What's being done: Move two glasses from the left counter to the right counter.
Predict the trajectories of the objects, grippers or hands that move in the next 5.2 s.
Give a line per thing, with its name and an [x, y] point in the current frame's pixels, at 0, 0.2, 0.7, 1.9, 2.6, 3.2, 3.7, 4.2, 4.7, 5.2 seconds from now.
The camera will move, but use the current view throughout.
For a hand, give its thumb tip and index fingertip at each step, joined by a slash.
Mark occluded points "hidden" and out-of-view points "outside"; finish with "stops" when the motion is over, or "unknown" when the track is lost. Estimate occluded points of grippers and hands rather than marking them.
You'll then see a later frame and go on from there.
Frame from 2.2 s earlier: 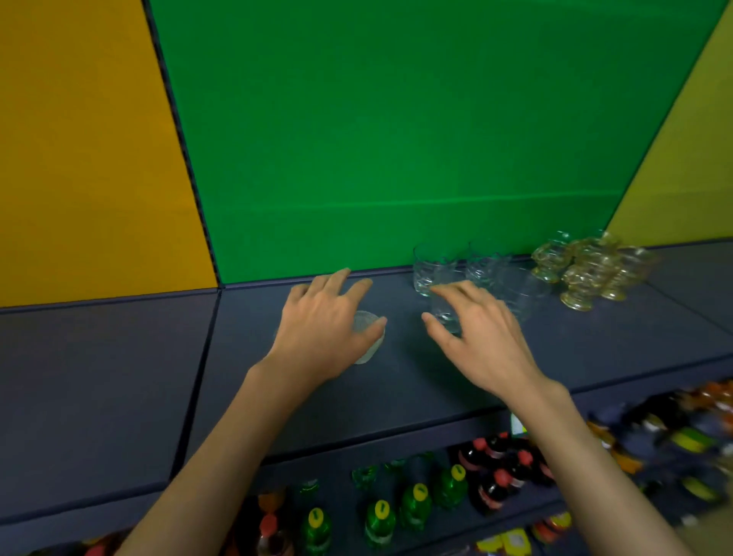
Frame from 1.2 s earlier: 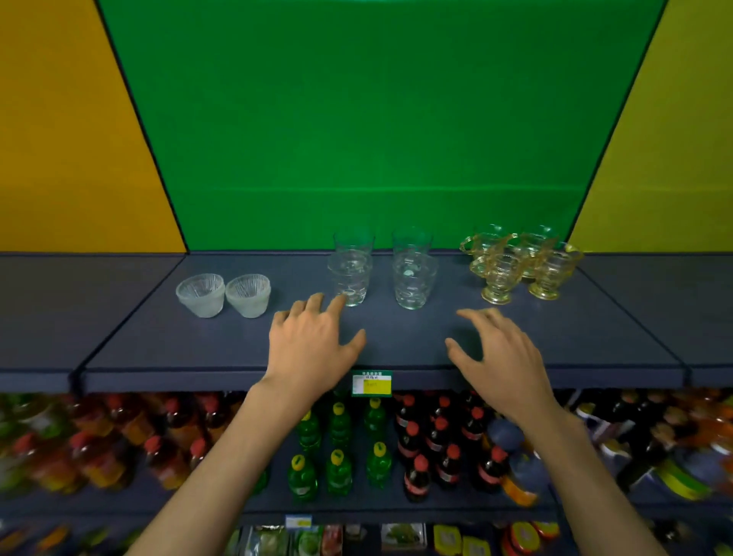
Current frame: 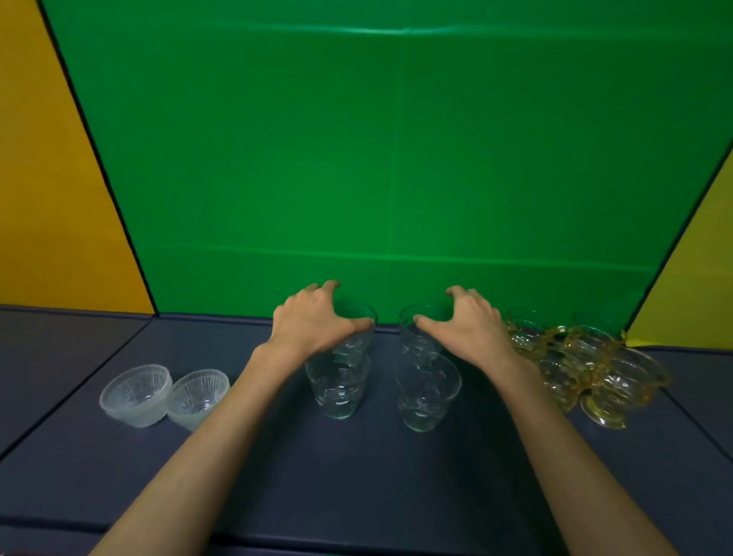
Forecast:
clear glass tumbler: [356, 330] [356, 327] [355, 321] [344, 352] [340, 373] [331, 390] [333, 392] [334, 396] stops
clear glass tumbler: [421, 329] [421, 328] [420, 324] [420, 365] [417, 381] [409, 395] [409, 396] [406, 397] stops
clear glass tumbler: [339, 385] [339, 385] [339, 385] [339, 385] [341, 405] [333, 424] [333, 430] [337, 430] stops
clear glass tumbler: [427, 393] [427, 393] [427, 393] [427, 393] [412, 416] [403, 433] [403, 435] [409, 432] stops
left hand: [376, 319]/[336, 281] [379, 327]/[338, 291] [374, 331]/[341, 298] [368, 360]/[331, 312] [368, 405]/[327, 341] [359, 428]/[319, 355] [353, 414]/[328, 341] [487, 416]/[453, 343] outside/[657, 458] [658, 511]/[590, 435]
right hand: [412, 318]/[449, 290] [404, 325]/[444, 297] [403, 331]/[438, 304] [392, 379]/[439, 337] [394, 413]/[431, 348] [388, 436]/[422, 360] [388, 422]/[426, 356] [554, 406]/[569, 360] outside outside

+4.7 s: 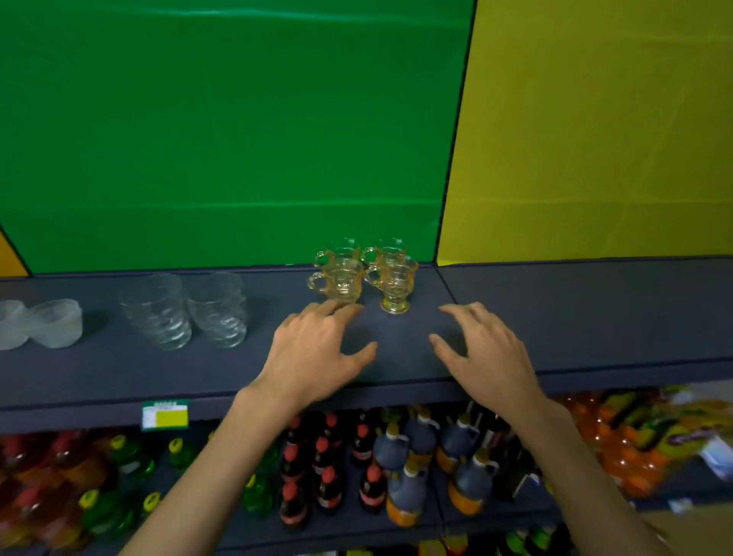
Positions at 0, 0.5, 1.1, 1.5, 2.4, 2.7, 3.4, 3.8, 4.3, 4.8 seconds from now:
amber footed glass mug: [344, 282] [344, 282] [344, 282] [344, 287] [338, 313] [336, 316] stops
amber footed glass mug: [396, 283] [396, 283] [396, 283] [398, 281] [403, 308] [401, 314] stops
left hand: [378, 340]/[361, 303] [366, 338]/[338, 303] [347, 296]/[309, 269] [363, 290]/[337, 267] [357, 318]/[331, 293] [354, 322]/[328, 288] [359, 321]/[327, 291] [341, 272]/[324, 264] [343, 258]/[320, 233] [349, 267]/[326, 242]
right hand: [433, 332]/[444, 304] [445, 342]/[449, 316] [405, 307]/[430, 275] [384, 295]/[402, 273] [393, 326]/[406, 303] [389, 333]/[404, 310] [388, 332]/[402, 308] [407, 284]/[412, 274] [407, 258]/[418, 241] [390, 263]/[408, 240]

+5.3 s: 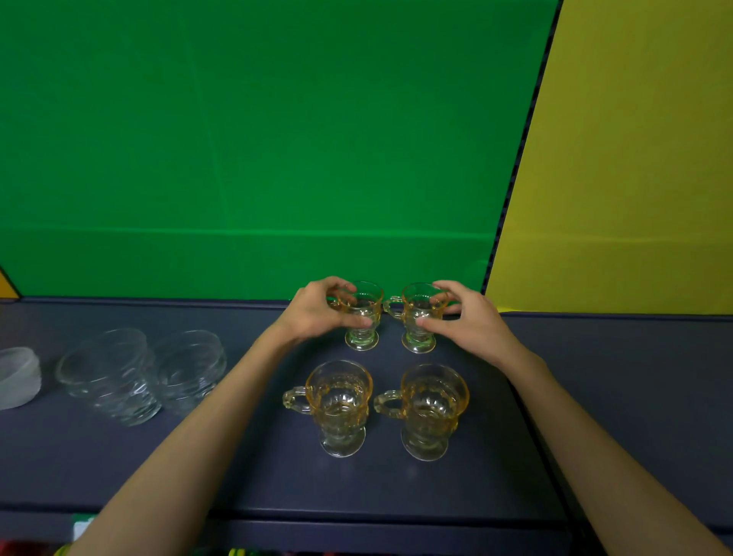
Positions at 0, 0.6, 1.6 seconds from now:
amber footed glass mug: [362, 314] [357, 333] [348, 342]
amber footed glass mug: [421, 316] [422, 334] [421, 343]
left hand: [370, 325]/[355, 294] [361, 357]/[353, 317] [350, 372]/[343, 333]
right hand: [415, 320]/[432, 281] [417, 352]/[429, 301] [414, 374]/[428, 315]

